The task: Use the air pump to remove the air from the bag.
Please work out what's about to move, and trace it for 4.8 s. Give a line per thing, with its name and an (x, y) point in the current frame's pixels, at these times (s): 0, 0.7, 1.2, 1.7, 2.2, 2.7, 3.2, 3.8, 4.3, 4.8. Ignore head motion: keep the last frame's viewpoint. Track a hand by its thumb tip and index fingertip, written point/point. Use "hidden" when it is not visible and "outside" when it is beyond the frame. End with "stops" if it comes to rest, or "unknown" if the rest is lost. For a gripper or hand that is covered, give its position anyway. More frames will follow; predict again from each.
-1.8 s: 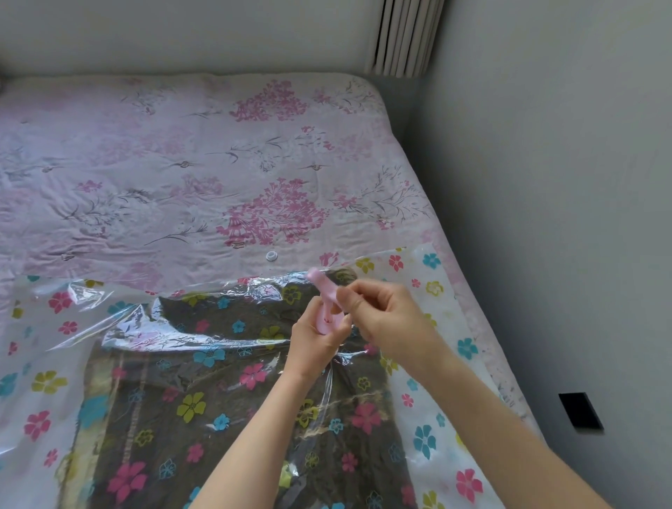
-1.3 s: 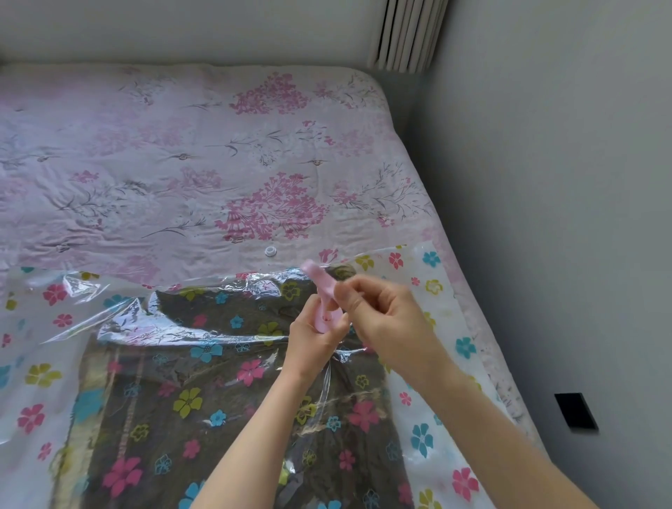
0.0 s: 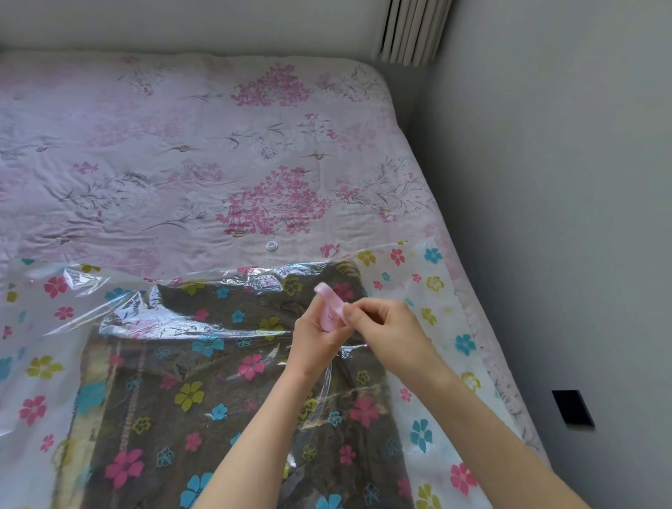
right hand: (341, 304)/(334, 324) (343, 286)/(336, 310) (343, 291)/(335, 312) (342, 299)/(334, 317) (338, 303)/(332, 322) (337, 310)/(328, 323) (338, 310)/(329, 326) (348, 292)/(339, 310) (343, 298)/(339, 317) (343, 308)/(337, 325)

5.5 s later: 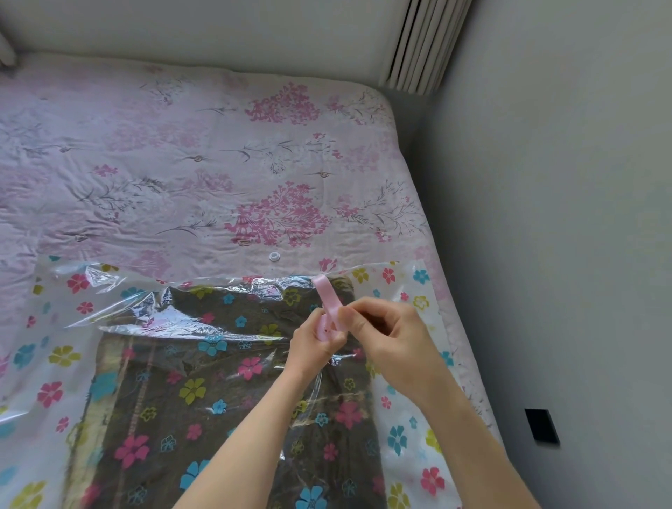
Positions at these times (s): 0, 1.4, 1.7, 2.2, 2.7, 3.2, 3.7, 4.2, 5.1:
pink hand air pump: (328, 315) (319, 318) (325, 324) (328, 326) (325, 324) (326, 329) (326, 326) (326, 326) (330, 323)
right hand: (338, 307)/(331, 323) (327, 317)/(322, 330) (336, 322)/(332, 337) (340, 324)/(335, 339) (339, 322)/(334, 337) (336, 322)/(336, 341) (337, 322)/(334, 335) (339, 327)/(334, 339) (348, 316)/(341, 337)

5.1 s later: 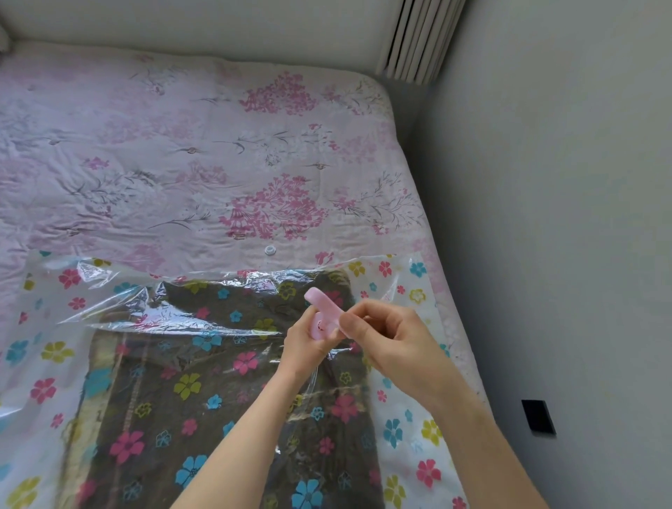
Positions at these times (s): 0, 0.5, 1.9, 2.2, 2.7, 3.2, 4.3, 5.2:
right hand: (341, 311)/(334, 332) (346, 311)/(339, 332) (337, 318)/(329, 336) (334, 325)/(328, 340) (334, 315)/(327, 330) (347, 310)/(340, 329) (340, 314)/(340, 333) (354, 313)/(350, 336)

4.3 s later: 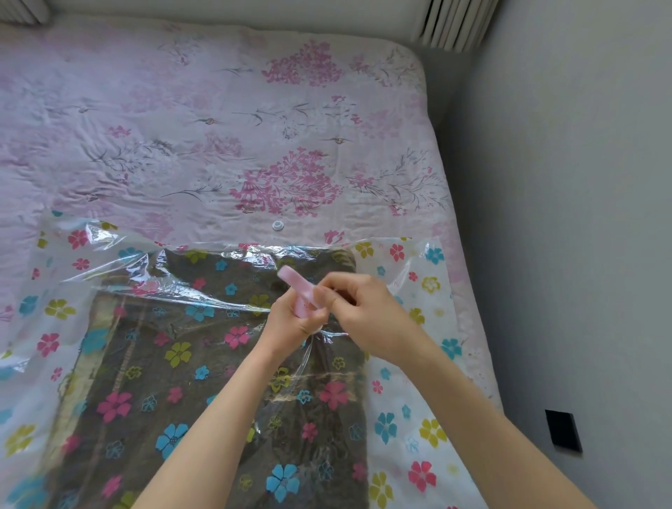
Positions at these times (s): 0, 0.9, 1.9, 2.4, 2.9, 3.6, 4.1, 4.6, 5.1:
right hand: (313, 287)/(311, 309) (318, 285)/(313, 312) (327, 288)/(320, 310) (325, 290)/(320, 314) (324, 292)/(319, 315) (322, 294)/(316, 316) (326, 297)/(318, 315) (327, 299)/(319, 316) (332, 302)/(321, 319)

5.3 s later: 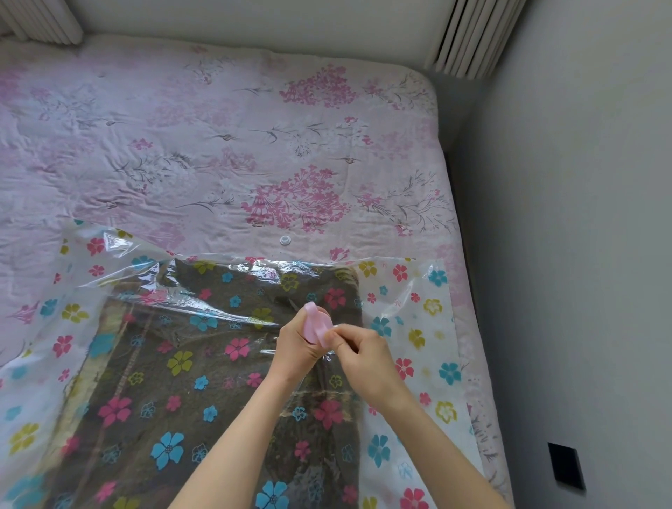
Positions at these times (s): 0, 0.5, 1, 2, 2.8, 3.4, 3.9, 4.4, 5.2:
left hand: (338, 326)/(330, 327) (339, 326)/(331, 329) (341, 330)/(332, 329) (338, 325)/(332, 332) (338, 339)/(332, 333) (339, 339)/(330, 329) (336, 336)/(328, 329) stops
right hand: (326, 334)/(319, 349) (327, 335)/(319, 348) (328, 337)/(319, 350) (327, 337)/(319, 353) (332, 345)/(324, 362) (320, 339)/(317, 356) (318, 338)/(311, 353) (315, 325)/(305, 340) (316, 320)/(304, 330)

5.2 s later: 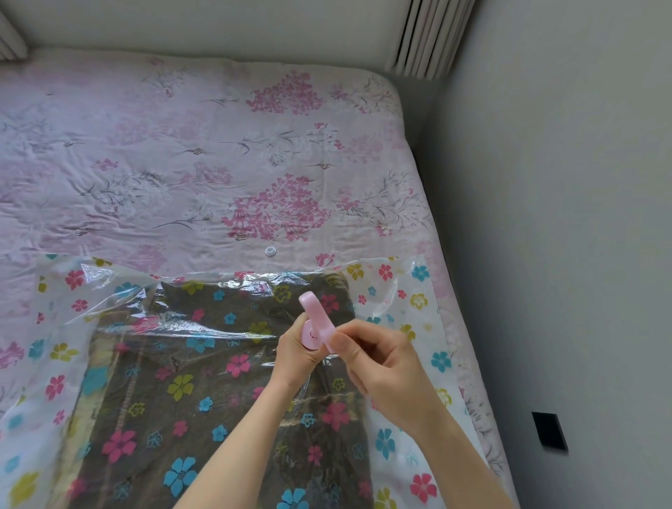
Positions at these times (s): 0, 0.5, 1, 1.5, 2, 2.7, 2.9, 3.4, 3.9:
right hand: (330, 333)/(320, 343) (322, 327)/(315, 348) (326, 336)/(315, 350) (328, 336)/(317, 349) (327, 339)/(317, 353) (324, 348)/(316, 359) (334, 345)/(323, 361) (331, 350)/(320, 365) (336, 354)/(323, 368)

